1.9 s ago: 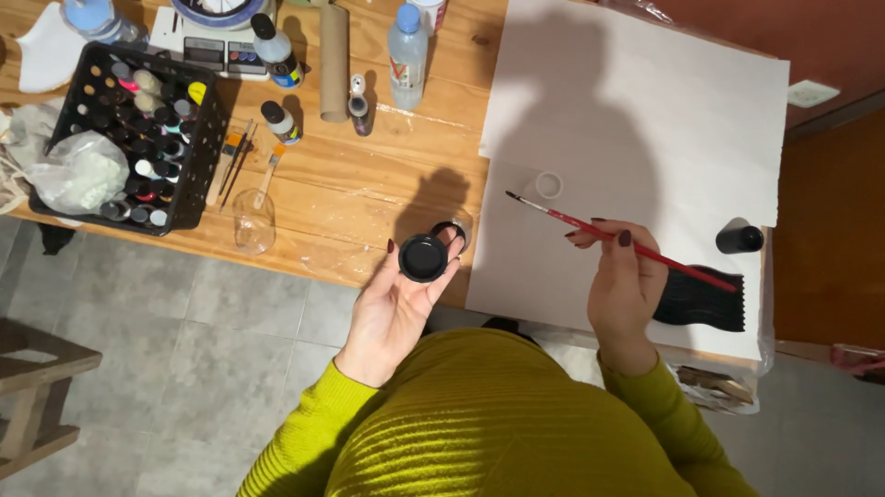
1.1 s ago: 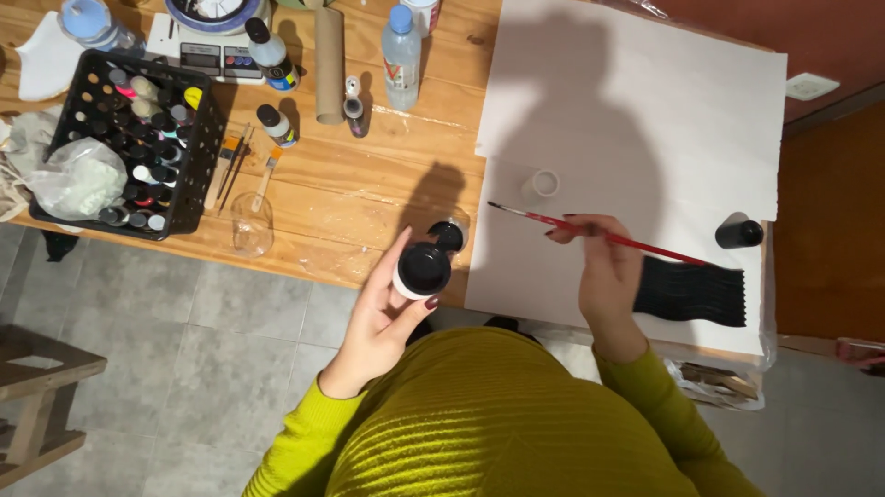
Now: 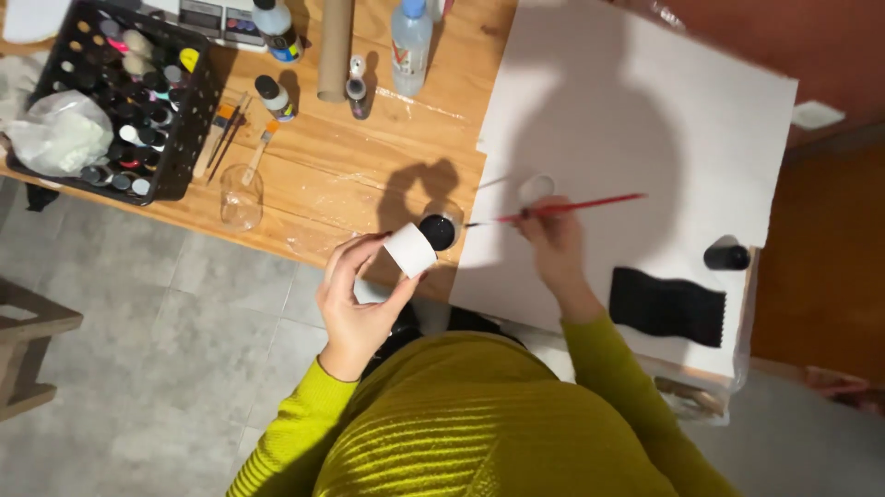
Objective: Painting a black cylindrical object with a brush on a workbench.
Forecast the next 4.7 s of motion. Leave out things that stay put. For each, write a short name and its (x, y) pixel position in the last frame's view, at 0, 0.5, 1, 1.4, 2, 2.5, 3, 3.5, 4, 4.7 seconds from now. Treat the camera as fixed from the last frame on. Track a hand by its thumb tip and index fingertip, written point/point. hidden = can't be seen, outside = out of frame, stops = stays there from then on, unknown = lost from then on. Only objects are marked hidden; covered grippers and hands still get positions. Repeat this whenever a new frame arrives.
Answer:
small black-and-white cylindrical pot: (411, 250) (437, 256) (451, 258) (455, 258) (447, 253) (448, 251) (450, 254) (463, 259) stops
red-handled paintbrush: (559, 208) (603, 234) (621, 263) (626, 254) (624, 255) (605, 273) (656, 249) (639, 217) (634, 230) (638, 203)
left hand: (416, 270)/(381, 239) (433, 277)/(389, 251) (446, 278)/(407, 255) (453, 279)/(406, 257) (458, 281)/(381, 244) (457, 280)/(377, 237) (459, 282)/(377, 242) (452, 273)/(426, 287) (446, 280)/(437, 295) (446, 287)/(443, 300)
right hand: (530, 219)/(535, 209) (553, 240)/(558, 240) (561, 257)/(575, 253) (555, 256)/(571, 250) (552, 258)/(566, 250) (547, 266)/(564, 264) (598, 236)/(610, 240) (568, 234)/(577, 228) (571, 237)/(587, 235) (577, 217)/(561, 233)

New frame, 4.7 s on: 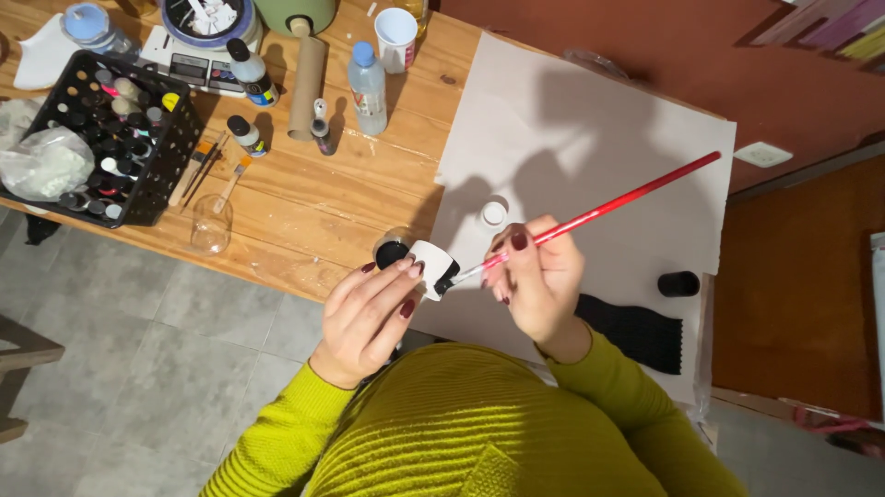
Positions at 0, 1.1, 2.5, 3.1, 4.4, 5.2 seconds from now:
small black-and-white cylindrical pot: (433, 269) (438, 278) (415, 258) (414, 255) (405, 253) (396, 255)
red-handled paintbrush: (581, 220) (613, 208) (564, 305) (517, 389) (538, 374) (524, 383)
left hand: (412, 295)/(407, 304) (420, 298)/(405, 316) (413, 279)/(390, 295) (407, 278)/(401, 288) (406, 272)/(371, 274) (408, 275)/(341, 271)
right hand: (529, 232)/(517, 247) (550, 211)/(542, 220) (562, 255)/(545, 254) (460, 341)/(466, 333) (480, 326)/(489, 326) (469, 311)/(468, 308)

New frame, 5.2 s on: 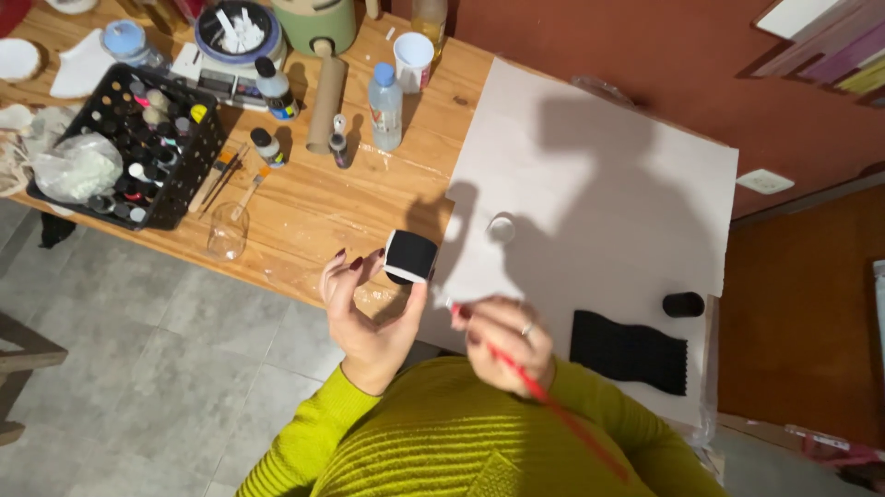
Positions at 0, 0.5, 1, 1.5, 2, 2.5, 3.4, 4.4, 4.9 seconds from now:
red-handled paintbrush: (530, 382) (521, 382) (537, 359) (589, 270) (575, 261) (572, 269) (526, 329) (497, 338) (498, 341)
left hand: (419, 276)/(357, 268) (426, 277)/(344, 249) (425, 277)/(340, 248) (422, 281)/(347, 236) (420, 281)/(368, 239) (419, 278)/(371, 239) (395, 265)/(386, 248) stops
right hand: (477, 312)/(477, 308) (473, 326)/(471, 312) (491, 297)/(483, 291) (548, 264)/(528, 279) (508, 258)/(499, 254) (505, 264)/(498, 260) (500, 290)/(499, 284) (478, 302)/(468, 293) (479, 307)/(469, 296)

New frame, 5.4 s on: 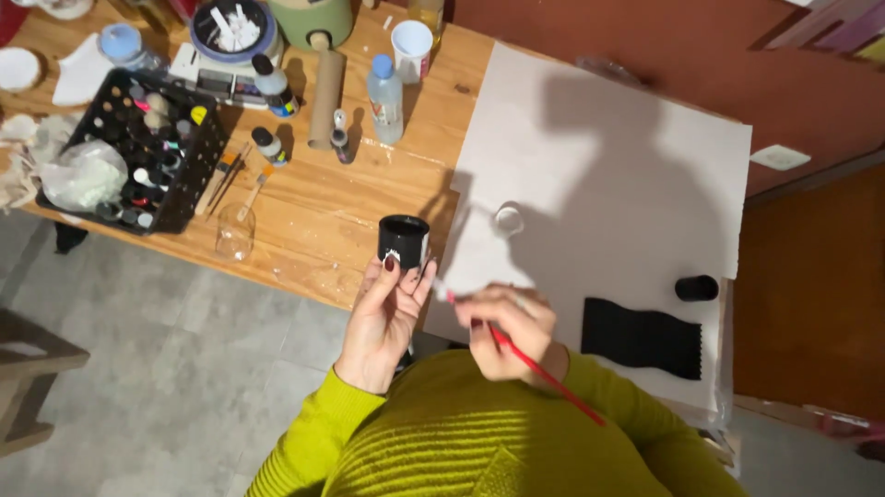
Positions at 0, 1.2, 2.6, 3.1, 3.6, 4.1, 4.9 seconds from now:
small black-and-white cylindrical pot: (404, 240) (324, 259) (397, 233) (399, 232) (396, 235) (398, 232) (401, 227)
red-handled paintbrush: (514, 349) (505, 220) (559, 388) (553, 394) (557, 390) (558, 385) (549, 386)
left hand: (391, 263)/(395, 248) (299, 278)/(331, 250) (367, 259)/(410, 222) (369, 259)/(410, 223) (366, 259)/(413, 223) (368, 258)/(418, 221) (374, 251)/(411, 216)
right hand: (486, 307)/(472, 297) (478, 227)/(473, 219) (539, 357)/(529, 340) (529, 358)/(520, 341) (531, 363)/(520, 346) (529, 352)/(521, 338) (516, 353)/(504, 339)

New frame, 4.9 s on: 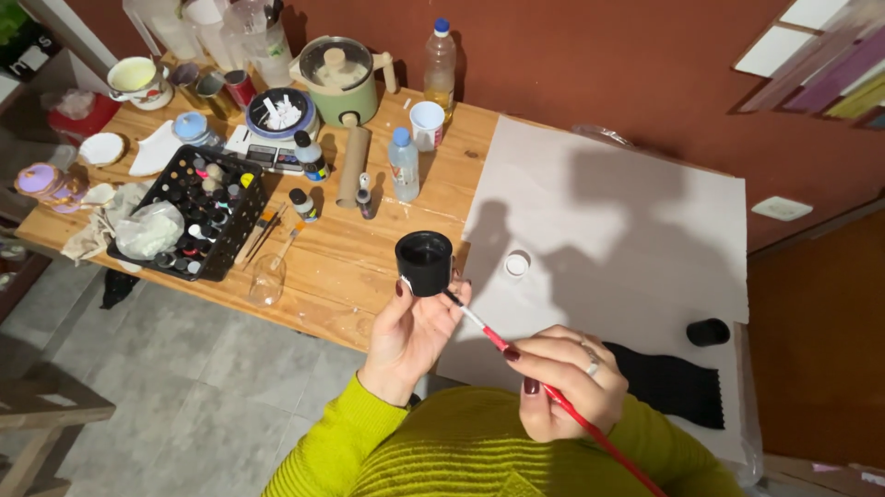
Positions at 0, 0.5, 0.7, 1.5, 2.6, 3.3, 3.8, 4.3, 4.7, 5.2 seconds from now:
red-handled paintbrush: (556, 395) (557, 390) (558, 392) (537, 400) (571, 373) (560, 377) (559, 389) (540, 380) (535, 384) (554, 400)
left hand: (401, 282)/(432, 254) (401, 278)/(441, 252) (401, 280)/(441, 256) (417, 287)/(426, 248) (432, 295)/(393, 249) (429, 296)/(394, 254) (437, 299)/(392, 254) (418, 295)/(403, 259) (420, 293)/(405, 258) (411, 294)/(419, 256)
right hand: (525, 366)/(514, 352) (527, 360)/(519, 344) (527, 363)/(519, 349) (522, 376)/(498, 353) (540, 339)/(536, 336) (522, 339)/(518, 340) (518, 344)/(511, 338) (515, 350)/(508, 339) (511, 352)/(495, 342) (521, 361)/(508, 351)

